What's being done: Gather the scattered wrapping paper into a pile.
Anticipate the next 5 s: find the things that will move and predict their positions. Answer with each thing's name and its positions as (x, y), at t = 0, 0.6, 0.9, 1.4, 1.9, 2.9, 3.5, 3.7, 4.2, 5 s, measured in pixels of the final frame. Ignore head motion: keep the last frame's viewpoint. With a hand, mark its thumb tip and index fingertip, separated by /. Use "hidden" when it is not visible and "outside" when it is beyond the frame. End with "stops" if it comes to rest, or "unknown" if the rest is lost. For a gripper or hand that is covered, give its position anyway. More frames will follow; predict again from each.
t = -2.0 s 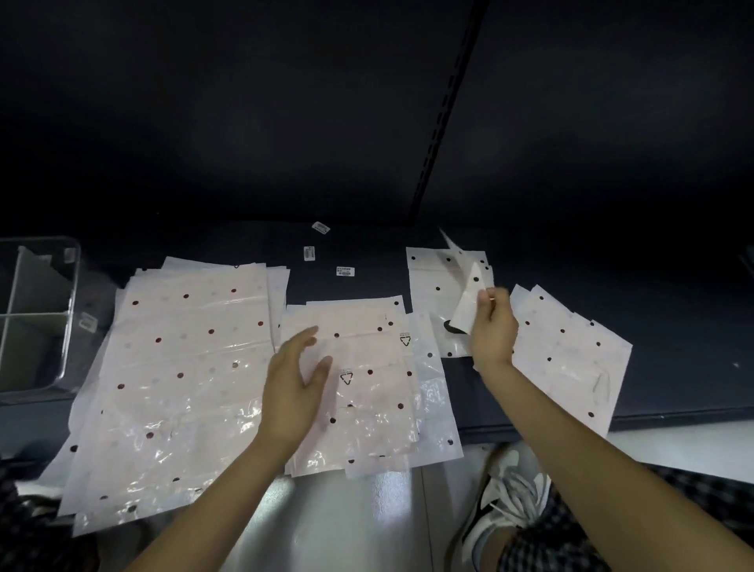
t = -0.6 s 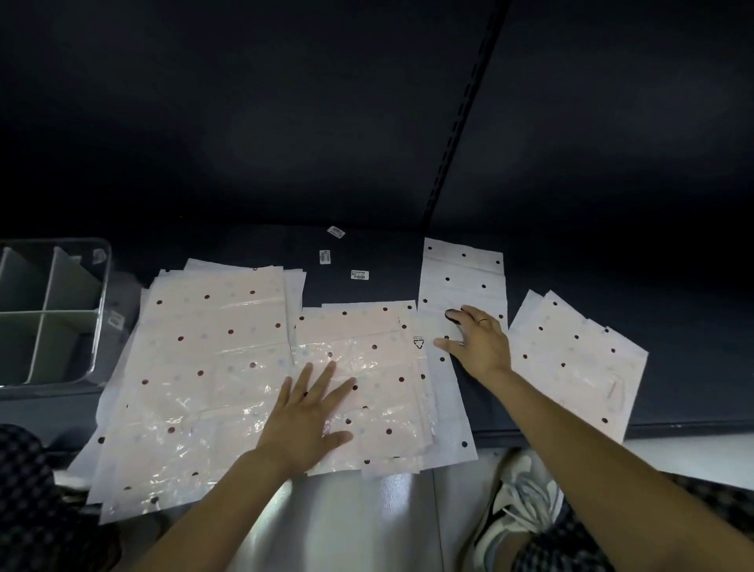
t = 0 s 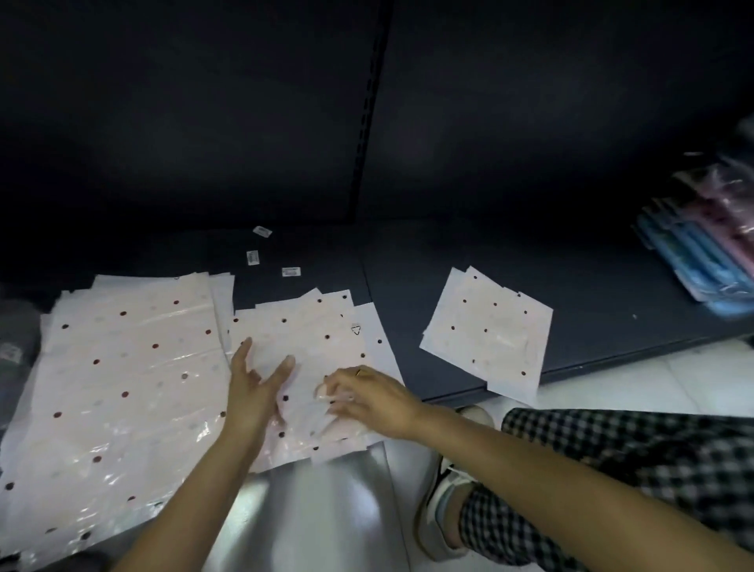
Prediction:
pink polka-dot wrapping bag: (491, 333) (494, 324) (499, 328) (414, 330) (161, 390) (70, 427) (205, 350) (93, 352) (36, 408) outside
pink polka-dot wrapping bag: hidden hidden hidden hidden hidden hidden (41, 385) outside outside outside
left hand: (291, 357)/(257, 336) (272, 370)/(251, 333) (317, 389)/(317, 364) (363, 355)/(356, 319) (200, 308)/(211, 288) (29, 378)/(40, 360) (42, 306)/(37, 276) (19, 296)/(27, 278) outside/(59, 429) outside
right hand: (332, 405)/(329, 390) (471, 335)/(466, 340) (449, 344)/(459, 330) (414, 269)/(412, 273) (309, 271)/(333, 243) (231, 337)/(228, 347) (296, 303)/(286, 309) (231, 292)/(220, 286) (208, 300)/(211, 304) (104, 493)/(117, 486)

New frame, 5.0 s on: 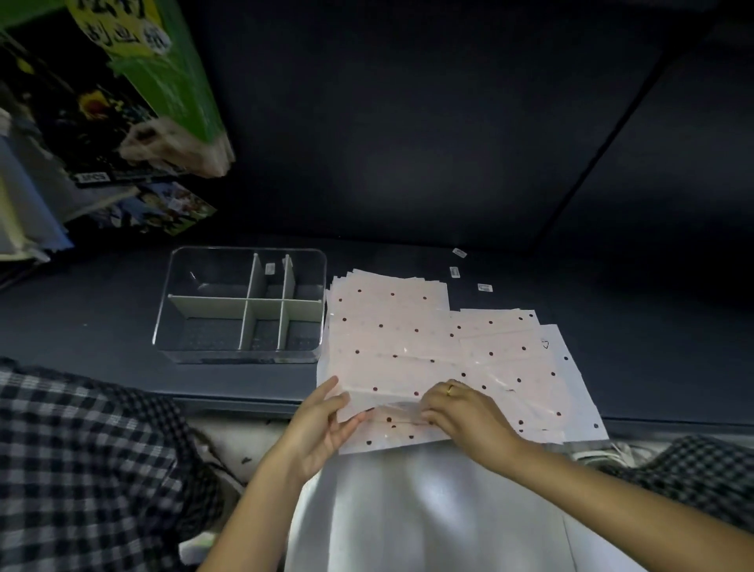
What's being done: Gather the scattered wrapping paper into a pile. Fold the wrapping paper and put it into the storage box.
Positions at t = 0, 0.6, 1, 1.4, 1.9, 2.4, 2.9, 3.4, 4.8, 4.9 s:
pink polka-dot wrapping bag: (391, 351) (399, 364) (400, 369) (398, 378) (391, 375) (386, 370) (391, 373) (388, 360) (385, 347) (387, 348)
left hand: (349, 396)/(343, 376) (363, 370)/(371, 361) (386, 438)/(387, 408) (364, 418)/(373, 391) (360, 392)/(361, 384) (355, 364)/(341, 338) (398, 407)/(390, 361) (394, 413)/(386, 362) (365, 333)/(377, 338) (367, 341)/(373, 343)
right hand: (421, 408)/(418, 407) (414, 334)/(417, 335) (412, 411)/(410, 401) (437, 436)/(431, 422) (435, 384)/(434, 386) (417, 352)/(421, 355) (411, 355)/(417, 352) (386, 383)/(401, 350) (397, 339)/(391, 344) (396, 340)/(397, 351)

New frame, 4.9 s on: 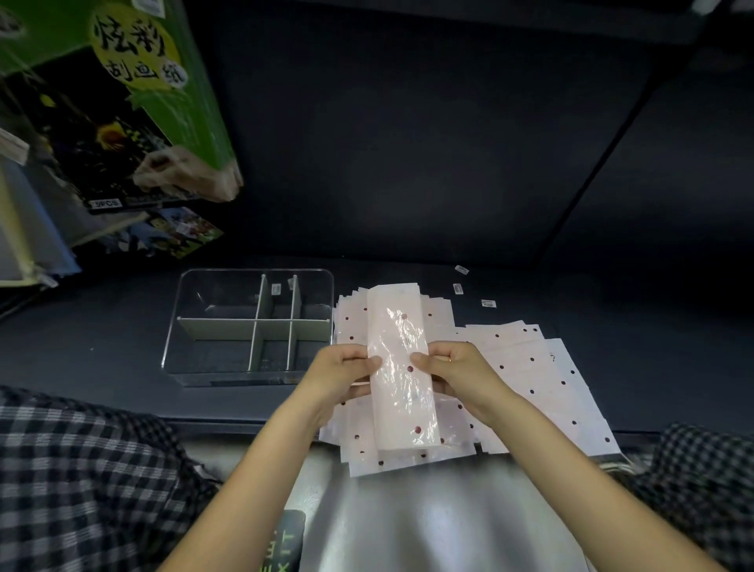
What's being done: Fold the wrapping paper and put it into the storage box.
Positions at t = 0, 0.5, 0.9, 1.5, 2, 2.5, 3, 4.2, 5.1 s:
pink polka-dot wrapping bag: (401, 366) (405, 384) (402, 384) (388, 389) (379, 361) (281, 290) (214, 291) (222, 301) (222, 301)
pink polka-dot wrapping bag: (438, 324) (438, 324) (438, 324) (438, 324) (438, 324) (438, 324) (438, 324) (438, 324) (398, 375)
left hand: (380, 359)/(385, 361) (365, 352)/(375, 346) (371, 329)/(383, 352) (377, 336)/(376, 366) (350, 352)/(353, 354) (246, 312)/(233, 301) (242, 358)/(243, 366) (377, 449)/(375, 409) (370, 447)/(363, 444)
right hand: (409, 357)/(412, 368) (423, 352)/(414, 349) (424, 352)/(420, 353) (399, 350)/(398, 355) (399, 334)/(396, 336) (298, 278)/(302, 281) (207, 283)/(213, 284) (416, 446)/(413, 387) (444, 415)/(452, 410)

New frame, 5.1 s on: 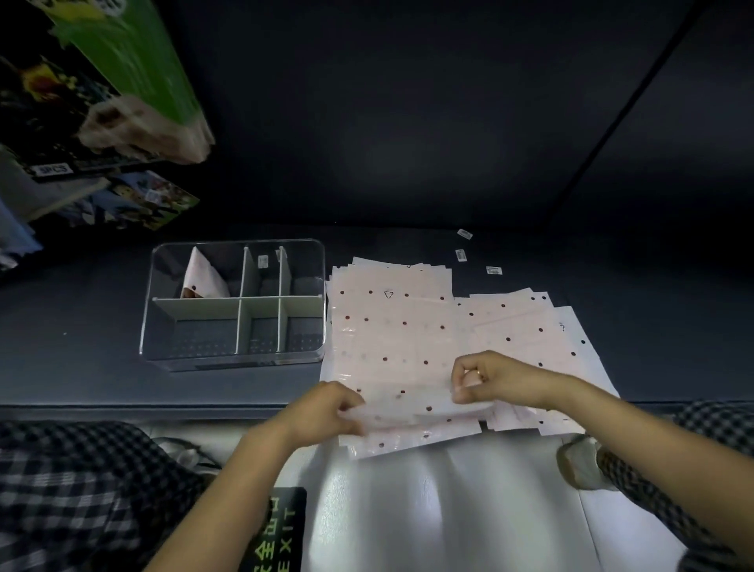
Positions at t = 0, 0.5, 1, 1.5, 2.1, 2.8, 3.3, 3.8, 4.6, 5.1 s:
pink polka-dot wrapping bag: (398, 360) (406, 346) (394, 353) (397, 360) (394, 361) (395, 358) (400, 365) (399, 365) (393, 378) (413, 352)
left hand: (369, 432)/(361, 429) (386, 369)/(387, 343) (406, 437)/(398, 398) (369, 438)/(362, 387) (364, 414)/(363, 394) (367, 397)/(368, 391) (380, 391)/(371, 389) (366, 382)/(362, 354) (398, 441)/(392, 396) (390, 361)/(389, 361)
right hand: (449, 398)/(457, 393) (451, 318)/(453, 322) (408, 417)/(407, 384) (457, 430)/(459, 409) (429, 415)/(432, 410) (430, 398)/(433, 396) (430, 387)/(426, 387) (409, 339)/(406, 325) (398, 371)/(401, 354) (412, 351)/(412, 345)

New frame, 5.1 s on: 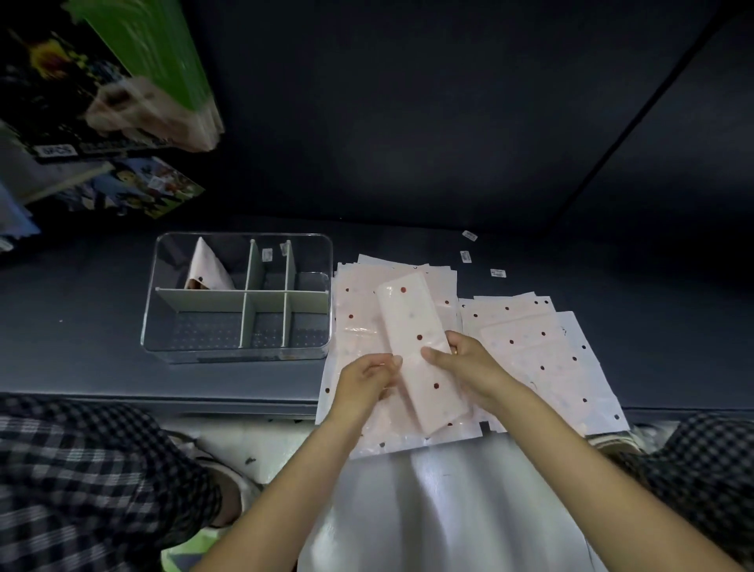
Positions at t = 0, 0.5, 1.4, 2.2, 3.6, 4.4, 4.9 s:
pink polka-dot wrapping bag: (419, 351) (412, 355) (396, 386) (378, 319) (184, 260) (197, 266) (197, 266)
pink polka-dot wrapping bag: (363, 324) (363, 324) (363, 324) (363, 324) (363, 324) (363, 324) (401, 357)
left hand: (398, 359)/(397, 359) (383, 353)/(385, 350) (386, 339)/(395, 352) (351, 332)/(353, 317) (163, 287)/(159, 278) (245, 301)/(244, 292) (368, 433)/(372, 393)
right hand: (420, 351)/(420, 344) (430, 355)/(425, 359) (435, 338)/(419, 331) (400, 303)/(395, 310) (163, 262)/(169, 274) (417, 421)/(417, 382) (429, 408)/(423, 403)

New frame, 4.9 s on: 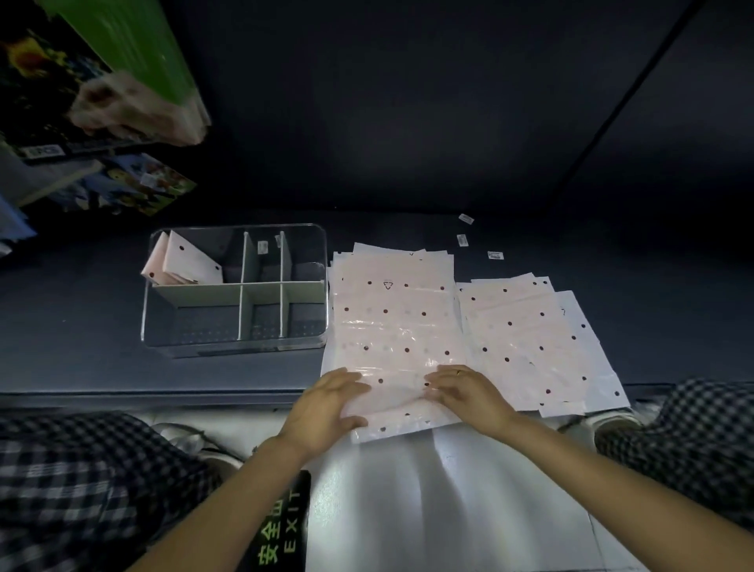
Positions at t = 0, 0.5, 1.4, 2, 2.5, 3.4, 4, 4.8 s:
pink polka-dot wrapping bag: (395, 342) (412, 367) (409, 375) (410, 364) (418, 361) (406, 358) (406, 358) (403, 353)
left hand: (368, 418)/(371, 379) (363, 350)/(363, 328) (409, 441)/(424, 403) (397, 426)/(399, 382) (374, 358)/(368, 341) (418, 418)/(420, 369) (411, 400)/(405, 367) (383, 344)/(388, 350)
right hand: (428, 391)/(423, 387) (446, 337)/(466, 344) (470, 377)/(486, 347) (466, 401)/(449, 384) (468, 346)/(473, 362) (448, 335)/(449, 321) (417, 353)/(421, 343) (411, 349)/(402, 344)

